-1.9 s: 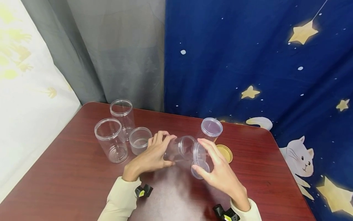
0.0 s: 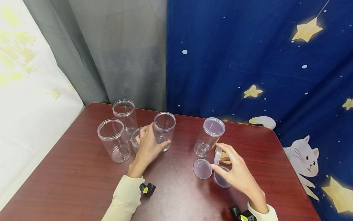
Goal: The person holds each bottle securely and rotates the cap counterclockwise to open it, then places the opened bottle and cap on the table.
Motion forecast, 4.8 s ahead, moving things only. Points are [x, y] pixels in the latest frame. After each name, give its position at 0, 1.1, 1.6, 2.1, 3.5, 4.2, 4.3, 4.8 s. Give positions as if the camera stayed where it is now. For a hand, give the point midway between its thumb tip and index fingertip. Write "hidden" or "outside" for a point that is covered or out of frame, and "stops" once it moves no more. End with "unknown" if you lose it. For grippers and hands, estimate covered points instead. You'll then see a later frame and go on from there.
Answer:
clear plastic screw lid: [218, 157] [240, 163] [241, 167] [243, 170] [243, 174] stops
left hand: [161, 133] [157, 132] [157, 132] [158, 129] [193, 137] [206, 134] stops
right hand: [211, 155] [237, 163] [237, 166] [240, 169] [238, 176] stops

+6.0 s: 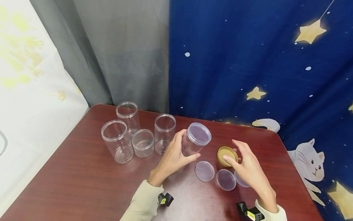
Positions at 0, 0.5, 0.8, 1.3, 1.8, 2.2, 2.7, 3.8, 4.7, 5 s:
clear plastic jar with bluish rim: [193, 143] [196, 149] [196, 151] [197, 152] [194, 153] stops
translucent bluish screw lid: [199, 134] [206, 142] [207, 145] [208, 148] [206, 149] [205, 148] [205, 149] stops
left hand: [190, 143] [194, 150] [195, 152] [196, 156] [194, 154] [194, 154] [193, 155] stops
right hand: [226, 149] [208, 144] [202, 144] [202, 145] [199, 146] [198, 148] [198, 150] stops

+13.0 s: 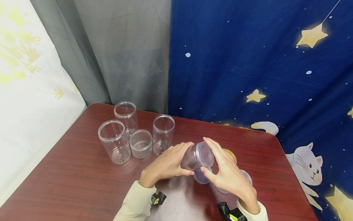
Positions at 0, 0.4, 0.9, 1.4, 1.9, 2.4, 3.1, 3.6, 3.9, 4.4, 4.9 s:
clear plastic jar with bluish rim: [191, 157] [192, 157] [193, 157] [192, 157] [192, 157] [192, 154] [194, 148] [194, 143] [193, 141] stops
translucent bluish screw lid: [205, 155] [205, 155] [206, 155] [205, 155] [205, 155] [207, 154] [211, 152] [210, 156] [212, 160] [207, 174] [199, 187]
left hand: [191, 159] [191, 159] [192, 159] [191, 159] [191, 159] [191, 156] [191, 149] [190, 145] [188, 142] stops
right hand: [199, 153] [202, 149] [198, 152] [197, 153] [197, 154] [199, 153] [203, 152] [207, 156] [208, 160] [203, 174] [196, 187]

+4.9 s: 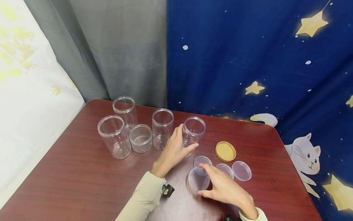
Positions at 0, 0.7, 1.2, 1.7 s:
translucent bluish screw lid: [199, 179] [189, 185] stops
left hand: [187, 134] [187, 134] [186, 136] [183, 140]
right hand: [196, 179] [187, 187] [187, 191] [187, 190]

